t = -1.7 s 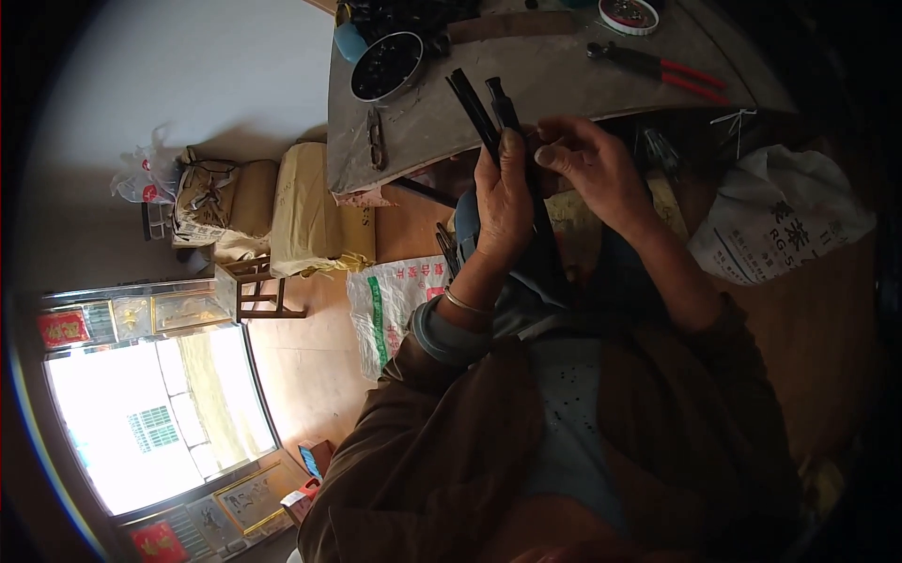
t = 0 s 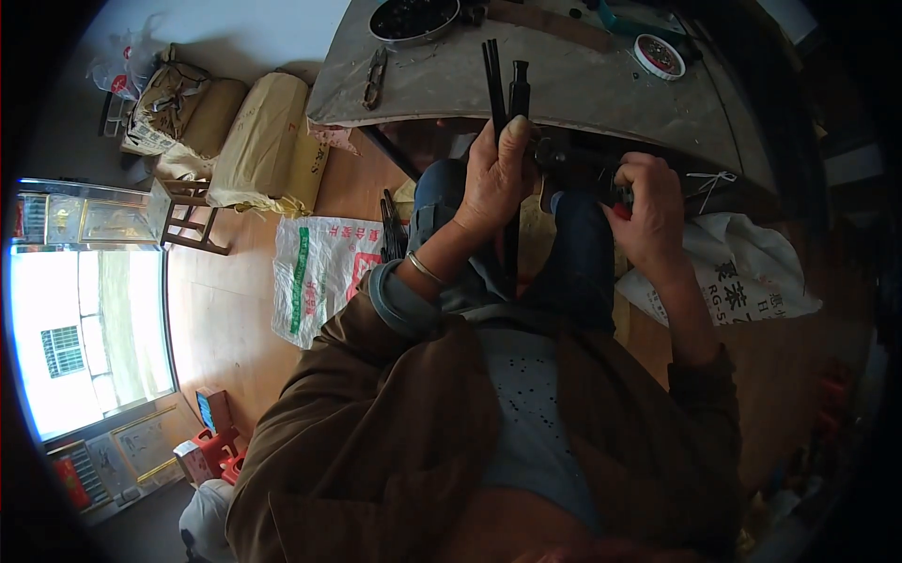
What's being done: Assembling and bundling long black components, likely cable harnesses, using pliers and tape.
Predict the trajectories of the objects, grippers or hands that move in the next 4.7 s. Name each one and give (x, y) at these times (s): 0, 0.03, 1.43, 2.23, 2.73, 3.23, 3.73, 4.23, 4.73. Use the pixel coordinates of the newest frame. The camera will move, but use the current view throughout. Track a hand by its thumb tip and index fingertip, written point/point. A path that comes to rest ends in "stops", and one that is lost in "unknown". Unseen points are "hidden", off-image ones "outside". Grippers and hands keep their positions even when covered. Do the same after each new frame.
red-handled pincer pliers: (599, 176) (597, 176) (587, 230) (573, 239) (611, 200) (611, 189) (613, 189) (593, 214) (616, 183)
left hand: (518, 116)/(532, 139) (517, 116)/(531, 139) (507, 121)/(538, 150) (505, 115)/(543, 156) (518, 119)/(548, 153) (506, 121)/(531, 152) stops
right hand: (613, 194)/(626, 176) (613, 193)/(623, 175) (610, 269)/(599, 270) (573, 244)/(578, 281) (617, 230)/(635, 227) (636, 206)/(651, 181) (637, 209)/(651, 189) (600, 242)/(616, 222) (645, 199)/(648, 172)

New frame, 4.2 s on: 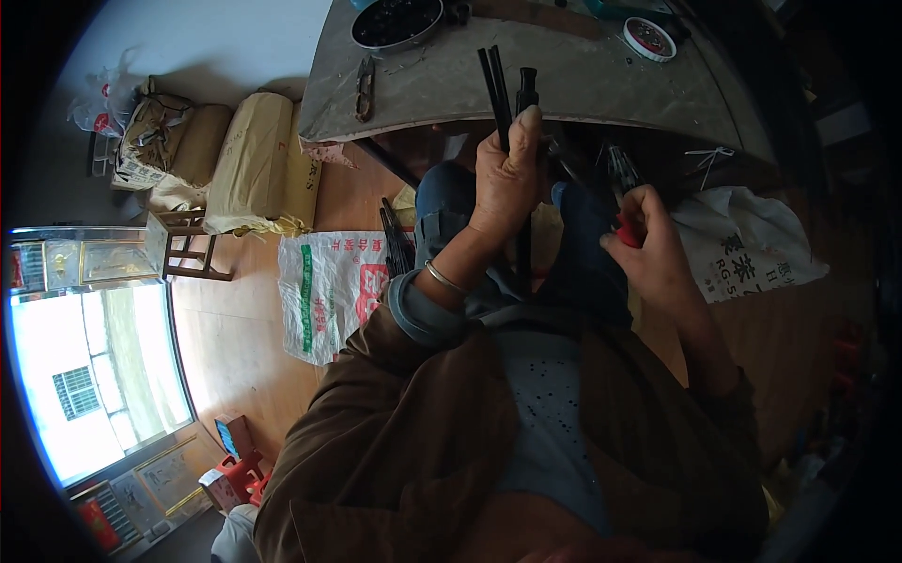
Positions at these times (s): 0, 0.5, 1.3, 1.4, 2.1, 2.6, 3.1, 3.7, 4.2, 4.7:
bundle of black umbrella ribs with runner: (517, 166) (515, 164) (509, 167) (506, 172) (506, 175) (500, 173) (508, 173) (512, 171) (518, 172) (507, 155)
red-handled pincer pliers: (606, 208) (627, 176) (614, 191) (603, 220) (605, 205) (617, 195) (625, 199) (603, 233) (597, 237) (673, 83)
left hand: (526, 109)/(542, 147) (527, 106)/(538, 144) (520, 106)/(545, 140) (523, 109)/(546, 143) (519, 116)/(538, 151) (517, 116)/(537, 152) (523, 120)/(543, 152) (514, 108)/(556, 160) (523, 106)/(567, 159) (502, 92)/(534, 130)
right hand: (613, 233)/(626, 212) (652, 186)/(655, 160) (623, 215)/(614, 185) (617, 241)/(607, 221) (601, 230)/(608, 212) (615, 227)/(614, 210) (619, 234)/(617, 215) (604, 236)/(575, 245) (593, 238)/(587, 278) (661, 88)/(667, 75)

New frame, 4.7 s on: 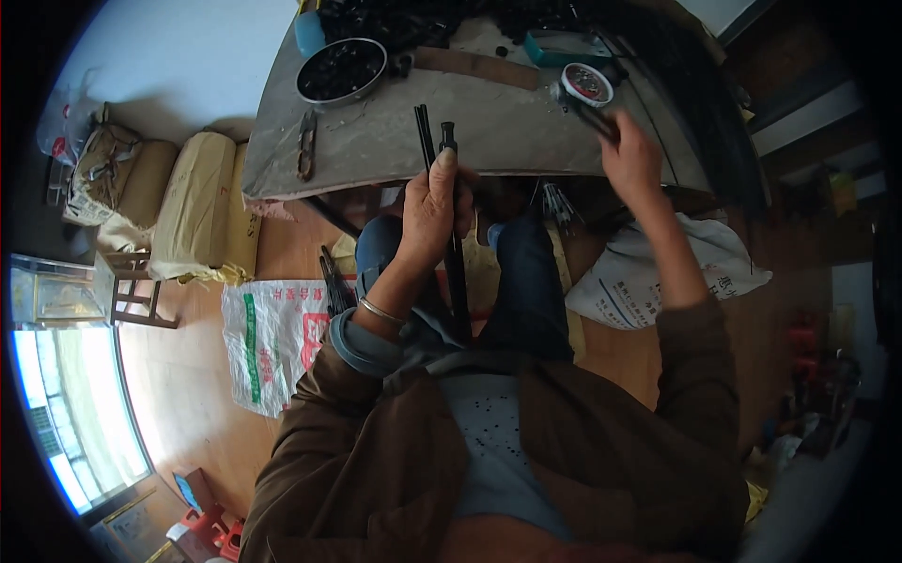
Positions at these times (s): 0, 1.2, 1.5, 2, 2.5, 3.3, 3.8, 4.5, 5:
bundle of black umbrella ribs with runner: (445, 214) (436, 219) (408, 239) (410, 255) (400, 248) (403, 247) stops
red-handled pincer pliers: (609, 129) (545, 136) (479, 174) (434, 180) (450, 203) (451, 210) (454, 208) (464, 204) (511, 285)
left hand: (441, 152)/(472, 187) (431, 169)/(464, 184) (400, 191)/(438, 189) (393, 209)/(424, 221) (374, 196)/(421, 183) (381, 193)/(429, 180) (382, 194)/(429, 180) (387, 200)/(439, 189) (395, 186)/(454, 216)
right hand: (597, 135)/(604, 121) (523, 142)/(520, 152) (454, 178)/(440, 187) (421, 181)/(430, 172) (425, 205)/(419, 217) (425, 203)/(421, 220) (427, 204)/(420, 219) (431, 203)/(431, 212) (497, 301)/(497, 305)

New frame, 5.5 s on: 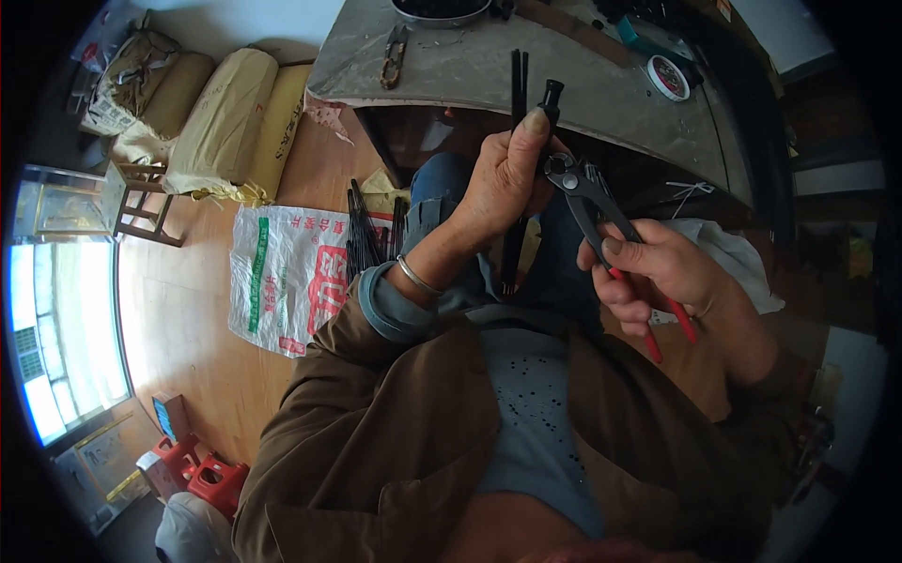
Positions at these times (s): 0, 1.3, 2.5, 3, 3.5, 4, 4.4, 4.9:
bundle of black umbrella ribs with runner: (524, 169) (496, 156) (593, 213) (548, 201) (553, 212) (554, 210) (556, 218) (553, 219)
red-handled pincer pliers: (615, 251) (601, 120) (618, 105) stops
left hand: (532, 107)/(566, 168) (513, 85)/(511, 110) (650, 199)/(641, 173) (582, 158)/(579, 152) (563, 120)/(578, 141) (574, 118)/(592, 140) (587, 125)/(597, 144) (582, 125)/(602, 145)
right hand: (606, 236)/(587, 258) (584, 130)/(606, 123) (553, 202)/(563, 191) (568, 176)/(567, 175) (600, 160)/(601, 144) (613, 148)/(591, 150) (597, 163)/(583, 161) (607, 162)/(590, 152)

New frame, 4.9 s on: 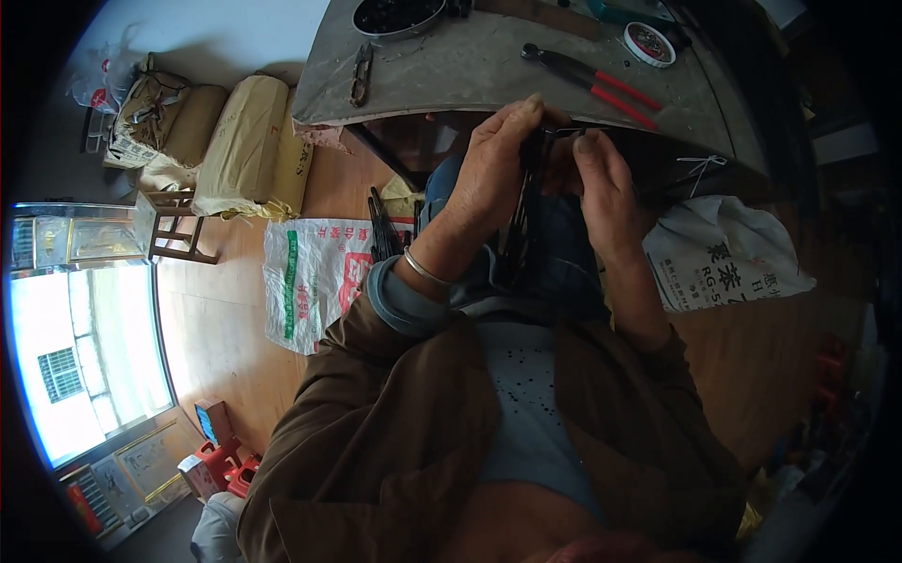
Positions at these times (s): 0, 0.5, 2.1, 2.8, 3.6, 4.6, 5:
bundle of black umbrella ribs with runner: (520, 208) (521, 213) (537, 219) (541, 219) (523, 167) stops
left hand: (533, 108)/(561, 125) (541, 110)/(566, 117) (560, 145)/(568, 150) (564, 141)/(564, 140) (421, 18)/(420, 11) (409, 12)/(412, 7) (422, 12)/(421, 10)
right hand: (570, 142)/(556, 134) (550, 144)/(557, 127) (584, 140)/(575, 150) (559, 160)/(555, 149) (531, 136)/(533, 129) (519, 128)/(519, 124) (525, 127)/(525, 124)

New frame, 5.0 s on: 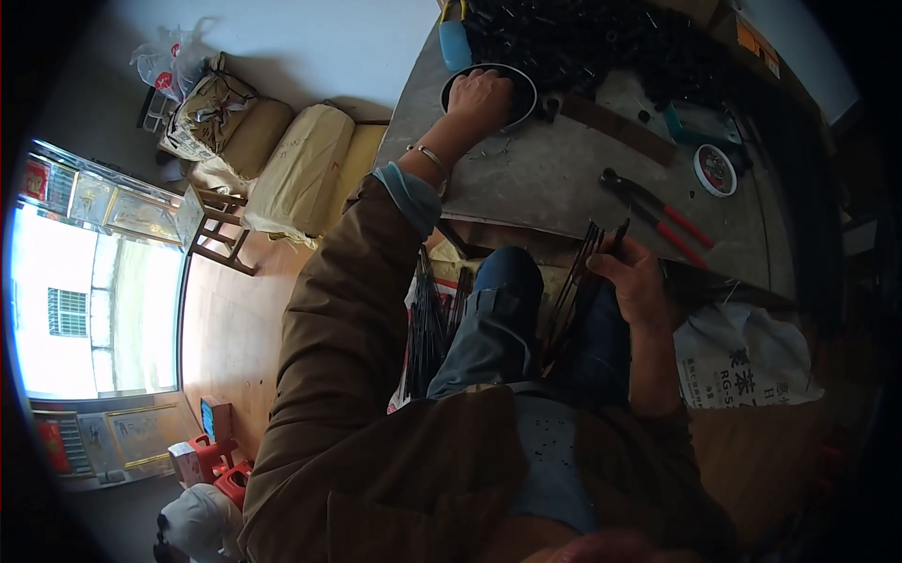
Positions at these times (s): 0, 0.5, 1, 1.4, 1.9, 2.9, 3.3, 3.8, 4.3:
bundle of black umbrella ribs with runner: (581, 293) (572, 300) (573, 306) (571, 309) (570, 315) (569, 317) (568, 317) (572, 312) (575, 311)
small black plastic cap: hidden (566, 160) (587, 206) (589, 216) (587, 240) (582, 246) (581, 243) (589, 236) (596, 233)
left hand: (506, 99)/(505, 94) (557, 151)/(561, 147) (570, 200)/(593, 196) (571, 206)/(596, 203) (574, 227)/(594, 228) (572, 233)/(591, 244) (567, 229)/(585, 231) (580, 243)/(589, 226) (585, 241)/(592, 221)
right hand: (591, 258)/(591, 253) (583, 256)/(582, 252) (586, 268)/(584, 264) (578, 273)/(573, 270) (574, 277)/(565, 268) (572, 280)/(561, 270) (571, 278)/(562, 271) (582, 264)/(573, 259) (602, 256)/(590, 248)

